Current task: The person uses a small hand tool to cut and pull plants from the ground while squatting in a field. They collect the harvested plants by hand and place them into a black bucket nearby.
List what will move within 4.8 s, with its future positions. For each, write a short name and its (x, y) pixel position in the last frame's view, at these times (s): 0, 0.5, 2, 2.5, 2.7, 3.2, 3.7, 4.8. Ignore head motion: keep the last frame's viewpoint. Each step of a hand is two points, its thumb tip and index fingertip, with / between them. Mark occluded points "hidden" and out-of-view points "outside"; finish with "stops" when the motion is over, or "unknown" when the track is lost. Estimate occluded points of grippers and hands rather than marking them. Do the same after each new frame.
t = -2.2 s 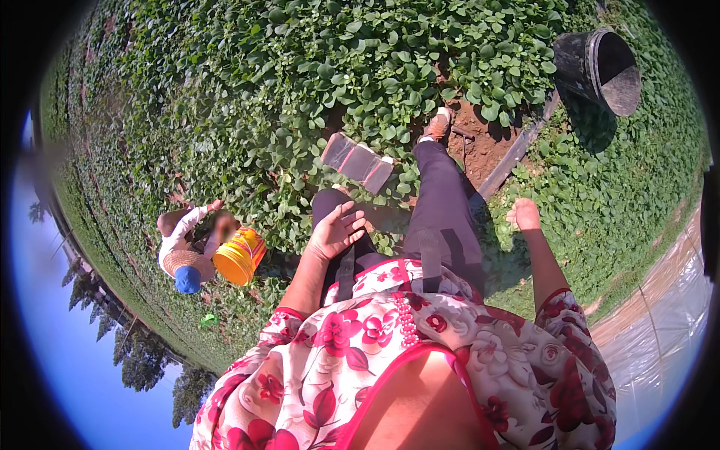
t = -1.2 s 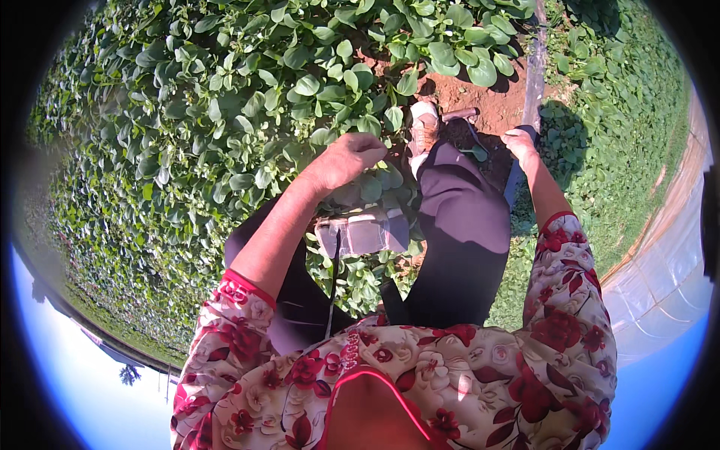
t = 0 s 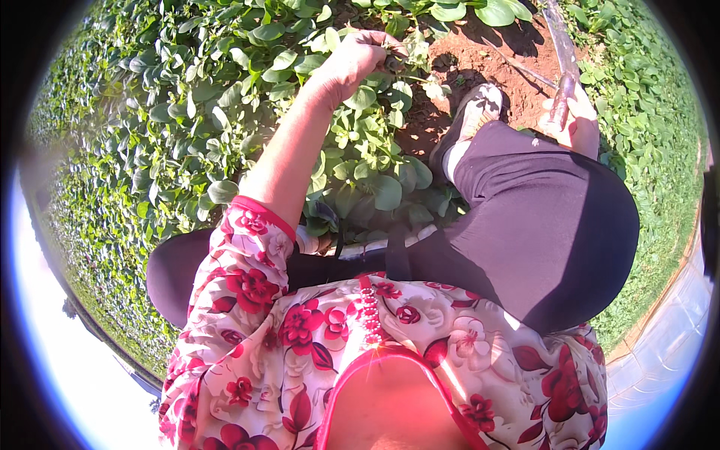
small hand weeding tool with metal blade: (551, 85) (493, 108) (429, 109) (424, 108) (418, 112) (428, 132) (416, 131) (427, 128)
bunch of green weeds with pale stems: (412, 67) hidden hidden (364, 150) (362, 118) (372, 171) (373, 161) (373, 152)
left hand: (385, 59)/(409, 54) (398, 129)/(398, 112) (363, 122)/(364, 115) (364, 114)/(358, 115) (363, 96)/(353, 98) (379, 166)/(364, 158) (370, 156)/(361, 153) (377, 156)/(367, 153)
right hand: (574, 97)/(570, 83) (515, 120)/(514, 116) (441, 118)/(439, 112) (432, 109)/(424, 104) (439, 114)/(433, 109) (457, 133)/(458, 131) (448, 135)/(447, 132) (441, 133)/(437, 129)

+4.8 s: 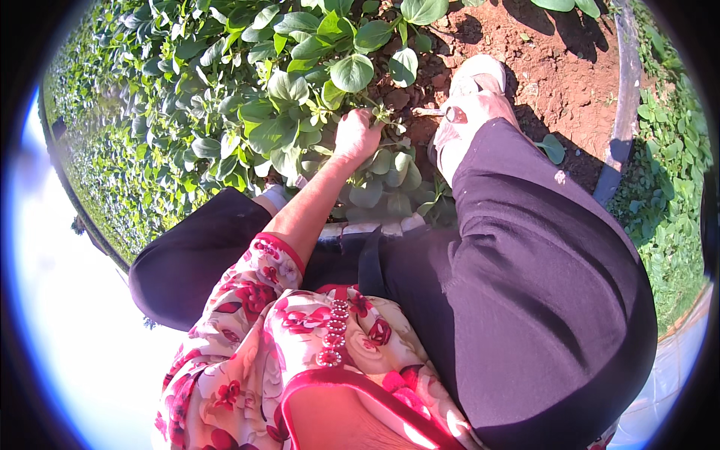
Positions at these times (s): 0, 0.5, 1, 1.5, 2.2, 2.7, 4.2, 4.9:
small hand weeding tool with metal blade: (439, 112) (405, 94) (389, 105) (378, 108) (374, 106) (394, 97) (384, 109) (399, 144)
bunch of green weeds with pale stems: (380, 118) (335, 100) (342, 100) (346, 127) (354, 134) (323, 107) (352, 125) (339, 120)
left hand: (384, 124)/(373, 118) (335, 107)/(329, 103) (334, 114)/(326, 115) (344, 129)/(326, 124) (340, 133)/(337, 127) (326, 120)/(319, 119) (355, 139)/(357, 135) (344, 128)/(344, 127)
right hand: (453, 126)/(449, 119) (433, 104)/(426, 96) (404, 102)/(402, 102) (396, 102)/(390, 102) (391, 104)/(382, 102) (395, 96)/(400, 94) (405, 100)/(403, 96) (415, 114)/(414, 109)

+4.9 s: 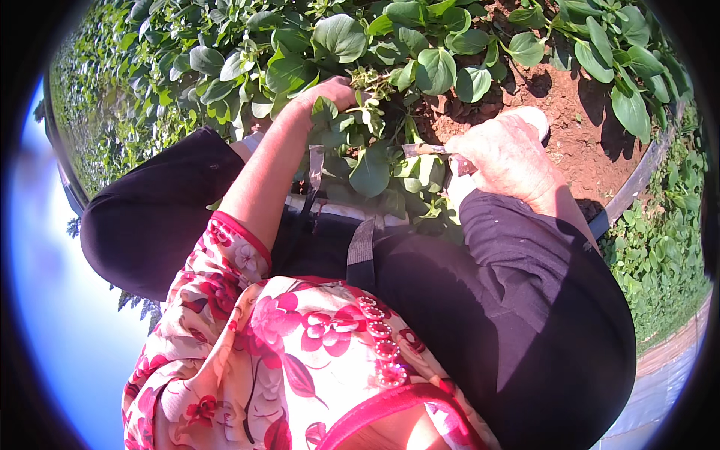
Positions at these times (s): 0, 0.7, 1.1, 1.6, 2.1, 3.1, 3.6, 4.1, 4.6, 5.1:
small hand weeding tool with metal blade: (434, 151) (430, 116) (426, 120) (472, 112) (493, 110) (471, 52) (483, 72) (475, 67) (432, 85) (406, 47)
bunch of green weeds with pale stems: (367, 90) (396, 114) (397, 115) (363, 108) (416, 110) (413, 73) (408, 67) (395, 40) (425, 43) (407, 41)
left hand: (369, 101)/(366, 99) (392, 123)/(390, 126) (391, 119)/(388, 122) (360, 122)/(344, 116) (400, 122)/(398, 112) (389, 94)/(390, 85) (370, 71)/(378, 67) (386, 31)/(395, 22) (414, 32)/(422, 26) (414, 23)/(417, 21)
right hand: (466, 133)/(465, 127) (442, 119)/(446, 117) (443, 128)/(441, 124) (493, 144)/(493, 127) (492, 148)/(495, 130) (489, 90)/(486, 74) (514, 116)/(506, 94) (477, 86)/(486, 77) (425, 97)/(437, 89) (410, 55)/(418, 49)

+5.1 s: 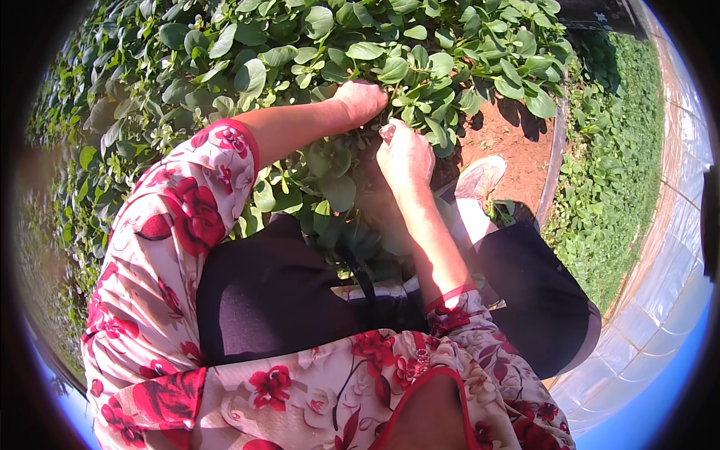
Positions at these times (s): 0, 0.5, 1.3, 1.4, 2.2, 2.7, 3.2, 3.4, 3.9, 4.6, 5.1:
small hand weeding tool with metal blade: (387, 132) (430, 130) (391, 120) (406, 127) (433, 162) (412, 147) (393, 137) (388, 135) (416, 178) (392, 148) (371, 128)
bunch of green weeds with pale stems: (369, 126) (349, 121) (371, 114) (382, 118) (365, 133) (374, 147) (379, 118) (377, 115) (399, 168) (358, 128) (342, 116)
left hand: (372, 109)/(371, 107) (335, 105)/(344, 97) (372, 104)/(377, 97) (363, 105)/(369, 96) (347, 142)/(376, 128) (354, 160)/(376, 143) (371, 113)/(374, 104) (372, 114)/(370, 111) (384, 173)/(388, 166) (336, 141)/(335, 138) (326, 114)/(324, 111)
right hand: (393, 137)/(395, 130) (438, 158)/(445, 147) (393, 137)/(394, 123) (402, 145)/(404, 133) (446, 181)/(446, 181) (426, 172)/(427, 158) (395, 146)/(396, 138) (396, 151)/(396, 142) (414, 184)/(413, 168) (399, 163)/(401, 151) (373, 135)/(372, 126)

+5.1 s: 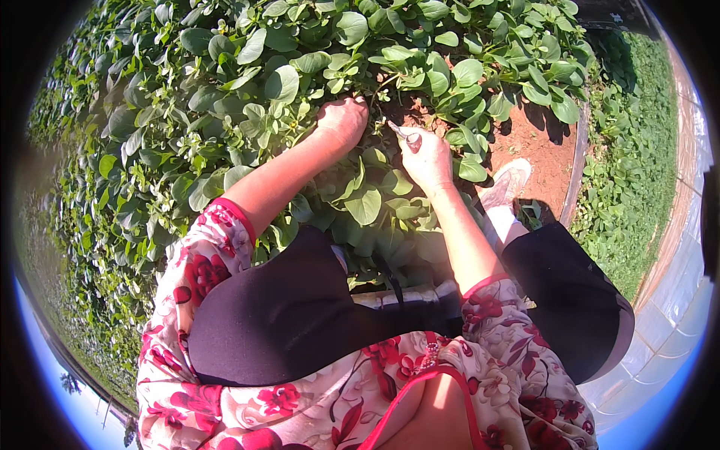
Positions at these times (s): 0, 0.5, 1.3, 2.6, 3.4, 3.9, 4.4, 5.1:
small hand weeding tool with metal blade: (402, 134) (390, 151) (395, 142) (377, 124) (392, 118) (361, 124) (394, 131) (345, 139)
bunch of green weeds with pale stems: (371, 121) (362, 131) (368, 122) (316, 111) (309, 118) (309, 118) (318, 141) (298, 129)
left hand: (355, 120)/(352, 117) (344, 138)/(344, 131) (348, 124)/(346, 120) (306, 100)/(301, 100) (294, 107)/(295, 102) (292, 130)/(296, 116) (307, 187)/(326, 150) (291, 151)/(295, 129)
right hand: (404, 142)/(402, 132) (398, 168)/(397, 153) (397, 145)/(397, 129) (386, 137)/(382, 127) (389, 121)/(388, 111) (361, 123)/(356, 112) (405, 143)/(395, 127) (358, 136)/(347, 125)

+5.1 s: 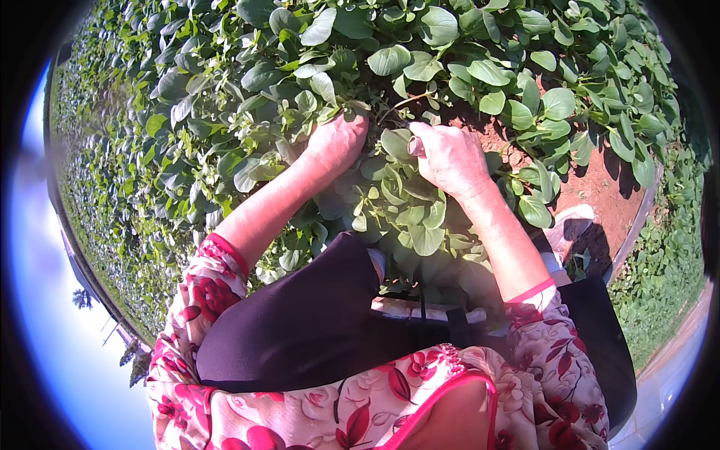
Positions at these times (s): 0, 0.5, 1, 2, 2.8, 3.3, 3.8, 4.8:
small hand weeding tool with metal blade: (415, 145) (460, 153) (447, 142) (549, 217) (515, 189) (507, 192) (491, 179) (477, 135)
bunch of green weeds with pale stems: (367, 118) (360, 125) (340, 121) hidden hidden hidden hidden hidden
left hand: (356, 141)/(364, 117) (357, 156)/(355, 152) (337, 149)/(342, 127) unknown
right hand: (430, 145)/(420, 130) (459, 156)/(453, 149) (458, 150)/(454, 145) (566, 242)/(564, 223) (544, 217)/(542, 198) (539, 217)/(530, 199) (532, 198)/(516, 181) (500, 149)/(497, 141)

